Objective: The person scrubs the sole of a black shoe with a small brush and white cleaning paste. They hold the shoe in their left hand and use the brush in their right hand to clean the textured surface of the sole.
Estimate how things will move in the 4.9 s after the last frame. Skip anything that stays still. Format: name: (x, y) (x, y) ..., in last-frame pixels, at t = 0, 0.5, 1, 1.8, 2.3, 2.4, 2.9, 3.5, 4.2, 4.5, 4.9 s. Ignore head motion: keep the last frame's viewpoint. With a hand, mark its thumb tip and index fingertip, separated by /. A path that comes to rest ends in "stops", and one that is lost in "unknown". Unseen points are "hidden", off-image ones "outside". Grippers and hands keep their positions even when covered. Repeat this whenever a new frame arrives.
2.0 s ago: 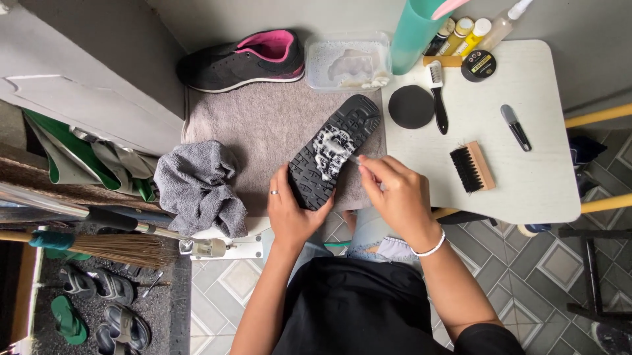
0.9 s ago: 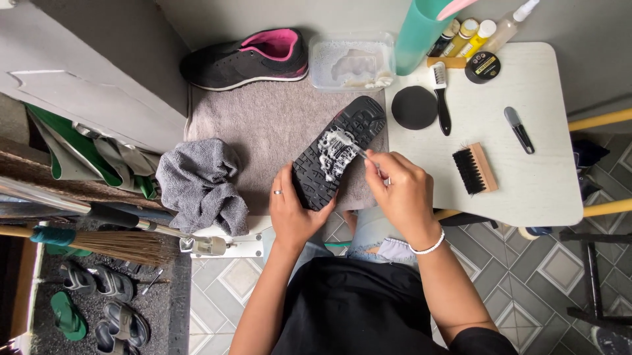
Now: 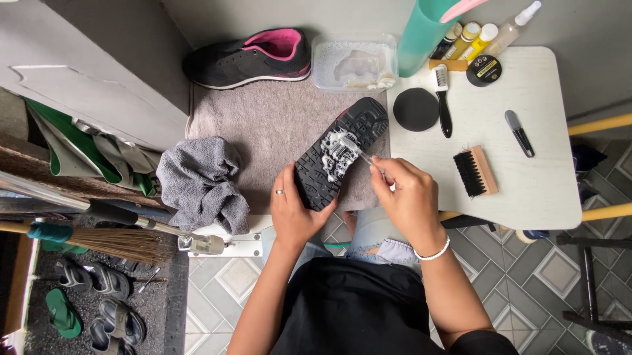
clear-handled toothbrush: (366, 158) (362, 168) (360, 173) (364, 162) (358, 172) (369, 157) (362, 162) (363, 163) (355, 173) (368, 158) (368, 158)
right hand: (377, 169)/(373, 167) (368, 177)/(367, 176) (368, 181)/(365, 180) (372, 170)/(370, 169) (363, 176)/(361, 177) (380, 167)/(376, 167) (369, 170)/(367, 168) (372, 171)/(371, 169) (366, 177)/(366, 175) (378, 169)/(376, 165) (380, 168)/(376, 164)

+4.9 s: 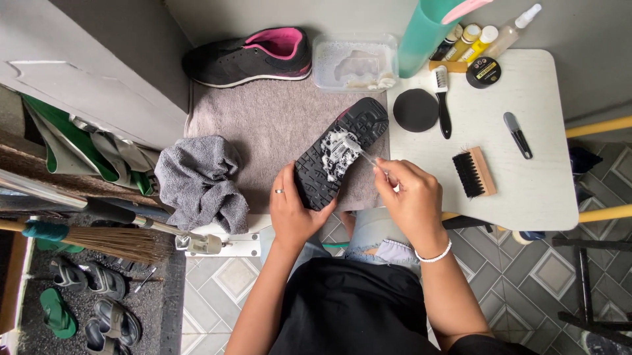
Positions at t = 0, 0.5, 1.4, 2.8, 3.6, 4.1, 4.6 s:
black sneaker with pink trim: (341, 154) (341, 154) (341, 154) (340, 153) (341, 154) (339, 154) (323, 151)
clear-handled toothbrush: (369, 159) (362, 163) (358, 168) (366, 161) (358, 170) (400, 78) (375, 75)
left hand: (336, 194)/(293, 163) (336, 194)/(293, 163) (336, 194)/(292, 164) (336, 195)/(292, 163) (336, 195)/(294, 164) (334, 193)/(293, 163) (324, 189)/(282, 160)
right hand: (381, 169)/(377, 165) (370, 170)/(367, 170) (367, 174)/(364, 173) (377, 171)/(375, 169) (367, 175)/(365, 176) (409, 87)/(407, 83) (383, 79)/(380, 79)

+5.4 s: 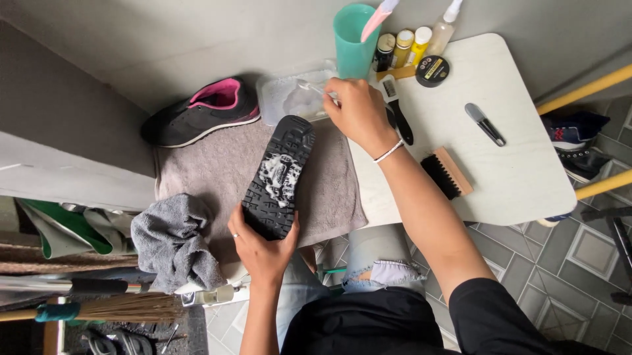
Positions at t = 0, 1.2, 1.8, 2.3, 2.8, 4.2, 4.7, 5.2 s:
clear-handled toothbrush: (322, 92) (308, 171) (305, 170) (303, 178) (304, 183) (297, 175) (300, 177) (300, 185)
right hand: (328, 94)/(327, 97) (320, 177)/(315, 173) (314, 175)/(314, 175) (312, 181)/(309, 181) (317, 189)/(315, 192) (311, 182)/(308, 180) (313, 185)/(309, 186) (312, 190)/(307, 190)

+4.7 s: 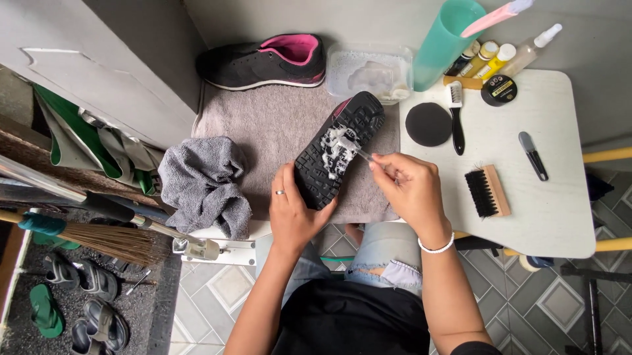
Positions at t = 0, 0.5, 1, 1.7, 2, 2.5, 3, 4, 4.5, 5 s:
clear-handled toothbrush: (365, 156) (363, 163) (368, 154) (366, 163) (373, 156) (364, 166) (370, 153) (414, 93) (402, 86) (379, 131)
right hand: (376, 167)/(372, 167) (373, 172)/(369, 170) (378, 164)/(373, 162) (378, 173)/(373, 171) (386, 166)/(381, 165) (375, 176)/(372, 176) (381, 162)/(377, 163) (424, 103)/(424, 102) (407, 90)/(405, 94) (386, 143)/(382, 135)

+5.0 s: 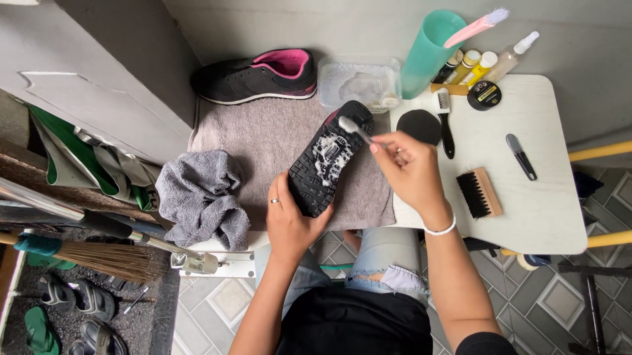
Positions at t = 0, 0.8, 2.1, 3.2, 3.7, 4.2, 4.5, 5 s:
clear-handled toothbrush: (367, 138) (361, 158) (346, 168) (342, 160) (344, 150) (340, 152) (343, 152) (346, 151)
right hand: (375, 149)/(371, 142) (371, 164)/(369, 164) (353, 174)/(351, 173) (348, 166)/(347, 167) (351, 155)/(350, 156) (346, 159)/(345, 160) (350, 157)/(351, 157) (355, 156)/(353, 156)

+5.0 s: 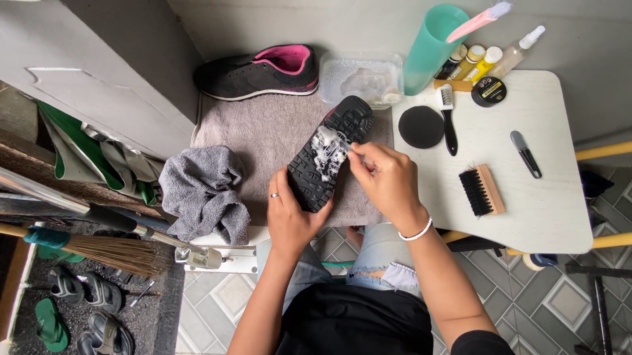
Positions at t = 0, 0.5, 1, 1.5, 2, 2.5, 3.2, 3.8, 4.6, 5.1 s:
clear-handled toothbrush: (347, 147) (343, 156) (353, 148) (347, 163) (357, 153) (359, 152) (354, 166) (365, 154) (354, 169) (362, 160)
right hand: (355, 152)/(353, 152) (350, 163)/(349, 162) (362, 154)/(358, 154) (356, 170)/(352, 170) (368, 161)/(363, 161) (369, 162)/(365, 163) (366, 170)/(363, 169) (376, 163)/(373, 163) (365, 176)/(361, 173) (373, 167)/(370, 165)

